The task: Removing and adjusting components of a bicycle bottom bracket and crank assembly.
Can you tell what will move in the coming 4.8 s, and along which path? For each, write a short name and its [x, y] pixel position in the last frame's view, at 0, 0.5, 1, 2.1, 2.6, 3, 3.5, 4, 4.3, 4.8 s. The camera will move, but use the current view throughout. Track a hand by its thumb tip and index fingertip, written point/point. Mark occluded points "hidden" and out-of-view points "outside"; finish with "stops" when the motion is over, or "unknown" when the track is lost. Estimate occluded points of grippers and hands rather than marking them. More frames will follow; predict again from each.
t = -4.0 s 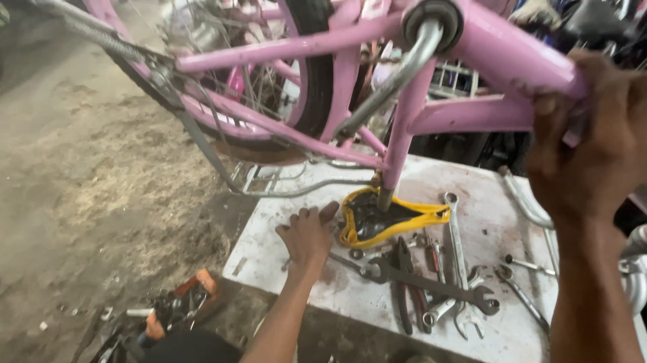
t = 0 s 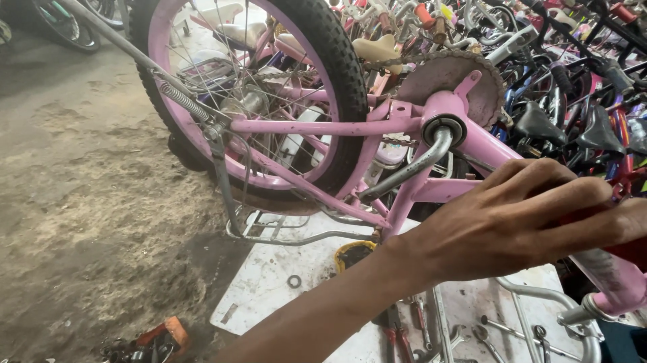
screwdriver with dark red handle: [566, 210] [561, 207] [555, 210] [519, 241] [460, 337] [459, 277] [458, 200] [470, 203] [428, 244] [455, 216]
silver crank arm: [412, 169] [412, 169] [412, 169] [412, 169] [412, 169] [412, 169] [414, 187] stops
left hand: [559, 238]/[613, 227] [569, 226]/[623, 215] [564, 228]/[615, 220] [519, 252]/[564, 243] [443, 342]/[467, 323] outside [376, 226]/[378, 196] [373, 220]/[374, 200] stops

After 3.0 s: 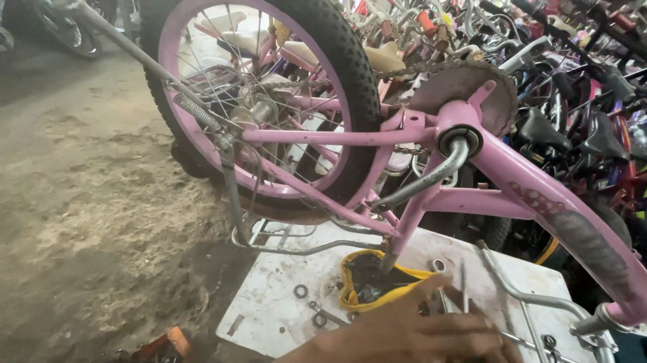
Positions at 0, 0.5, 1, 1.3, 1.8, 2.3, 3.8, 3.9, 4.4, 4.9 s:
screwdriver with dark red handle: [466, 274] [464, 199] [476, 202] [434, 242] [460, 214] [411, 250] [469, 204] [469, 203] [472, 207] [465, 220]
left hand: [459, 362]/[488, 361] [384, 226]/[384, 196] [380, 220]/[381, 200] [380, 216]/[382, 199] [378, 217]/[379, 202] stops

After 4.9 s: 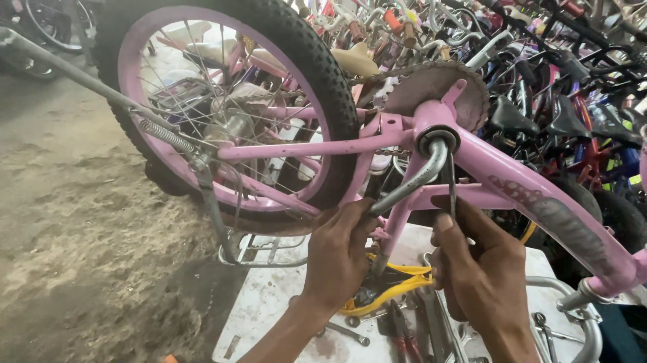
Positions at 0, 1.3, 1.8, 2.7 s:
screwdriver with dark red handle: [453, 210] [474, 191] [425, 217] [355, 327]
right hand: [443, 220]/[439, 201] [470, 196]/[458, 196] [438, 219]/[411, 213] [361, 332]/[350, 303]

